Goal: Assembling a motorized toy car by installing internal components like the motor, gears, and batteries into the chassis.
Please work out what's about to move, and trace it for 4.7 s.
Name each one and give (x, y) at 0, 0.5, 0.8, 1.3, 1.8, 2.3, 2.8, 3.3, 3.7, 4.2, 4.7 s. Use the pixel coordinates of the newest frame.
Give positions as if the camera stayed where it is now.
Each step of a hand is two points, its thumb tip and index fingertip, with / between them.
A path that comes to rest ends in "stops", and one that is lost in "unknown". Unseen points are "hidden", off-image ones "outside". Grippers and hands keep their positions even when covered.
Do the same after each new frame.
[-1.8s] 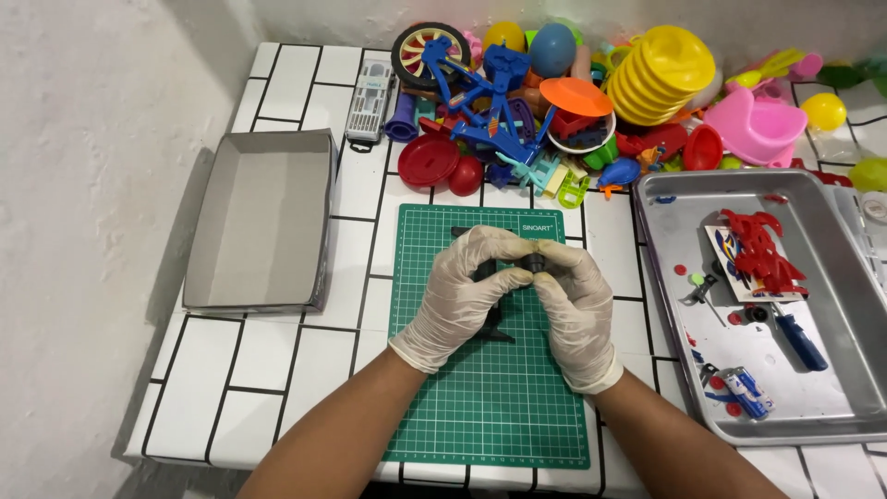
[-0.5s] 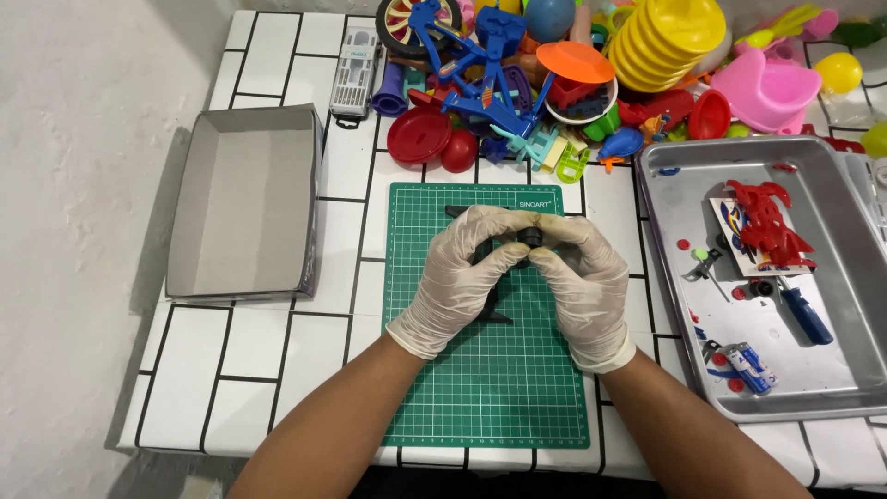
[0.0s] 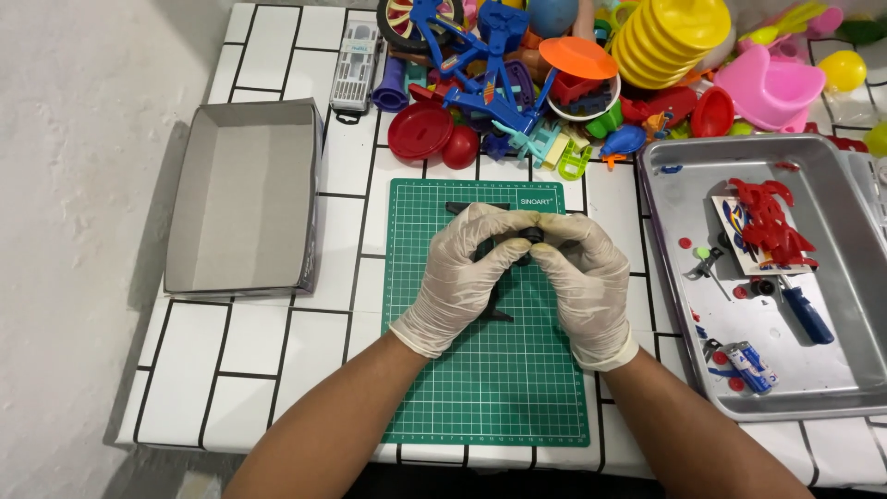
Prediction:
small black wheel with tire: (532, 234) (531, 230) (512, 219) (548, 213) (537, 226) stops
left hand: (533, 240)/(533, 216) (533, 235)/(530, 212) (512, 223)/(508, 202) (492, 218)/(490, 189) (480, 216)/(485, 192) (476, 214)/(489, 198) (474, 211)/(488, 189) (525, 238)/(488, 165) (505, 250)/(476, 168) (708, 296)/(703, 271) (732, 243)/(735, 247)
right hand: (529, 246)/(542, 218) (527, 241)/(535, 218) (571, 225)/(557, 197) (542, 227)/(553, 210) (555, 240)/(539, 219) (529, 266)/(517, 237) (532, 264)/(531, 229) (545, 236)/(559, 261) (605, 235)/(601, 253) (786, 285)/(799, 262) (783, 250)/(794, 229)

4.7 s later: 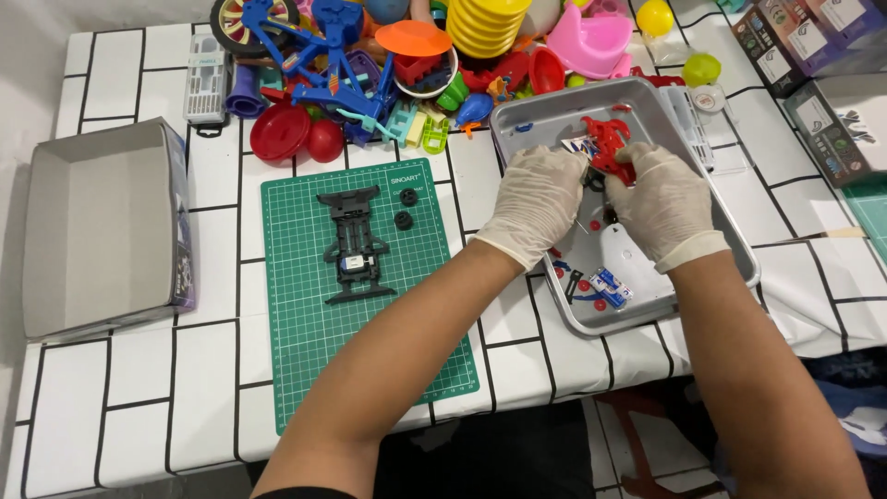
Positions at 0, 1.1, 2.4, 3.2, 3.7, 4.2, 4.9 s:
small black wheel hub: hidden (653, 185) (415, 191) (358, 209) stops
black rubber tire: hidden hidden (384, 196) (349, 206) stops
left hand: (568, 181)/(572, 183) (585, 187)/(598, 195) (376, 203)/(391, 171) (346, 211)/(348, 183) (351, 221)/(351, 193) (349, 219)/(344, 189) (344, 220)/(333, 187)
right hand: (612, 179)/(620, 159) (646, 196)/(646, 189) (414, 205)/(413, 159) (352, 220)/(365, 193) (354, 224)/(363, 199) (350, 220)/(358, 186) (362, 225)/(369, 191)

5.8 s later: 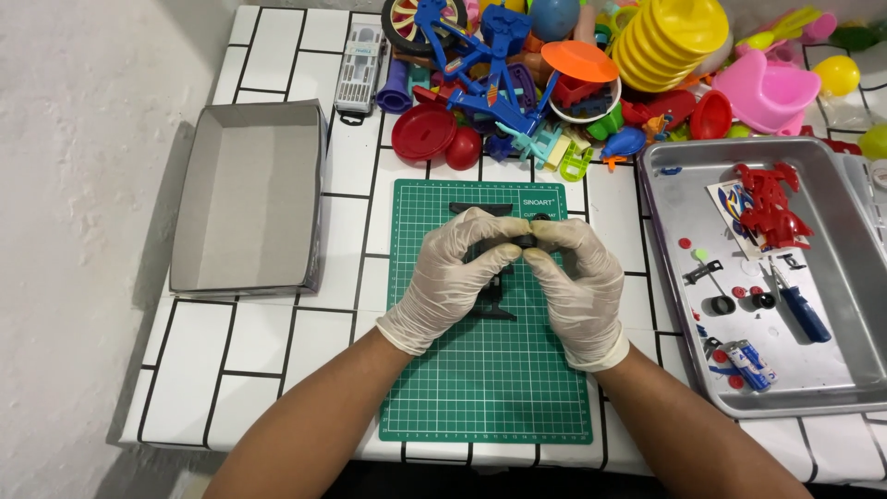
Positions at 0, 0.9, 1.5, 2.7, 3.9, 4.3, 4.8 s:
small black wheel hub: (527, 241) (527, 231) (526, 241) (564, 242) (555, 246) stops
black rubber tire: (525, 241) (527, 231) (526, 241) (564, 242) (555, 246) stops
black rubber tire: (722, 305) (722, 305) (722, 305) (722, 305) (722, 305) (722, 305) (718, 276)
left hand: (525, 249)/(525, 222) (525, 244)/(525, 209) (528, 244)/(527, 220) (456, 215)/(474, 180) (538, 256)/(544, 233) (722, 315)/(732, 290) (728, 297)/(733, 297)
right hand: (522, 247)/(535, 224) (527, 244)/(539, 214) (530, 246)/(538, 226) (569, 253)/(570, 239) (591, 252)/(615, 285) (808, 298)/(798, 286) (766, 304)/(765, 288)

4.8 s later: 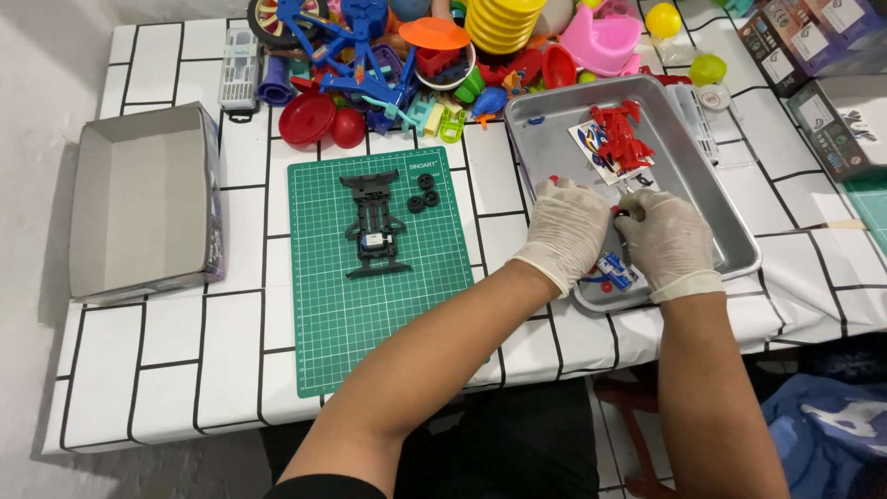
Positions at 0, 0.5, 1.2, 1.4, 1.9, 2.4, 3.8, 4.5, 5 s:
small black wheel hub: (622, 213) (550, 162) (382, 176) (381, 181) (385, 182) (385, 182) (392, 188) stops
black rubber tire: (559, 196) (522, 154) (371, 170) (374, 176) (383, 181) (384, 183) (392, 188) stops
left hand: (586, 218)/(590, 218) (526, 164)/(526, 127) (372, 178)/(363, 155) (366, 183)/(361, 163) (373, 185)/(367, 169) (380, 192)/(371, 166) (377, 189)/(372, 166) (369, 179)/(364, 157) (372, 189)/(369, 169)
right hand: (623, 221)/(622, 208) (546, 172)/(559, 132) (376, 182)/(384, 160) (375, 187)/(386, 166) (383, 193)/(394, 172) (388, 195)/(400, 164) (393, 200)/(398, 183) (390, 197)/(396, 159) (391, 198)/(395, 170)

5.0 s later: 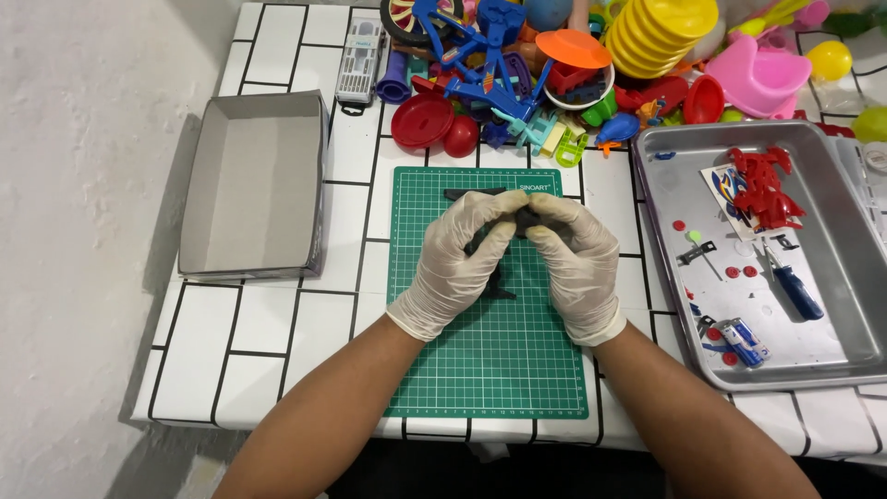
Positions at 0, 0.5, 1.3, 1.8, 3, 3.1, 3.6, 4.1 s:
small black wheel hub: (527, 218) (524, 219) (549, 197) hidden (537, 205) stops
black rubber tire: (527, 218) (524, 219) (549, 197) hidden (537, 205) stops
black toy car chassis: (488, 254) (488, 254) (488, 254) (467, 255) (458, 196) (459, 196) (465, 213) (473, 227)
left hand: (519, 220)/(523, 198) (521, 225)/(522, 201) (454, 183)/(457, 175) (466, 198)/(470, 188) (460, 180)/(463, 180) (462, 180)/(465, 180) (463, 182)/(468, 179) (471, 201)/(479, 191)
right hand: (524, 228)/(533, 197) (526, 228)/(533, 208) (534, 208)/(546, 179) (519, 225)/(524, 200) (513, 241)/(513, 211) (514, 240)/(513, 206) (508, 247)/(483, 243) (501, 250)/(483, 242)

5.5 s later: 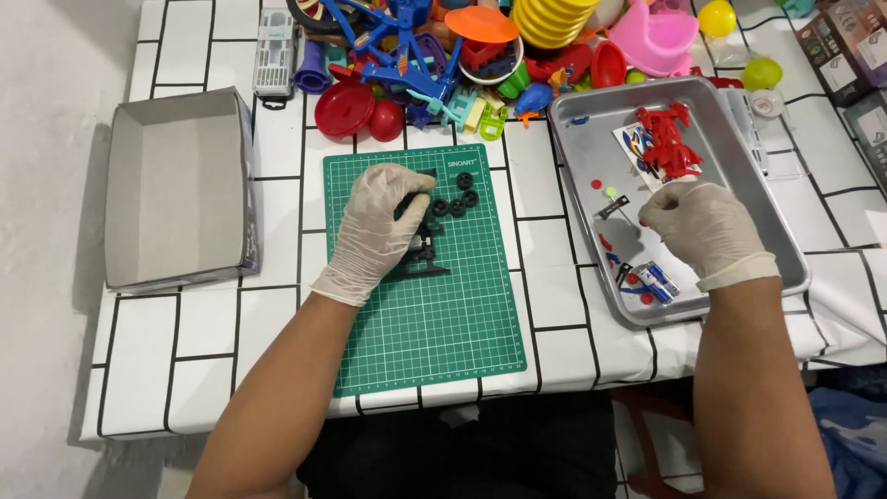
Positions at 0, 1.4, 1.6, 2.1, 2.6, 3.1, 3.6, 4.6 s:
small black wheel with tire: (439, 208) (439, 208) (439, 208) (424, 190) (403, 168) (407, 158) (405, 159) (415, 164)
thin metal axle: (626, 218) hidden (515, 143) (464, 140) (453, 152) (442, 164) (432, 176) (427, 177)
left hand: (425, 196)/(433, 186) (439, 204)/(441, 175) (444, 218)/(443, 192) (446, 215)/(438, 204) (422, 174)/(410, 147) (404, 159)/(408, 143) (402, 154)/(409, 150) (413, 165)/(413, 159)
right hand: (655, 217)/(651, 225) (584, 178)/(569, 172) (498, 168)/(496, 160) (453, 155)/(456, 141) (471, 167)/(456, 150) (458, 175)/(440, 173) (436, 183)/(424, 191) (440, 188)/(427, 195)

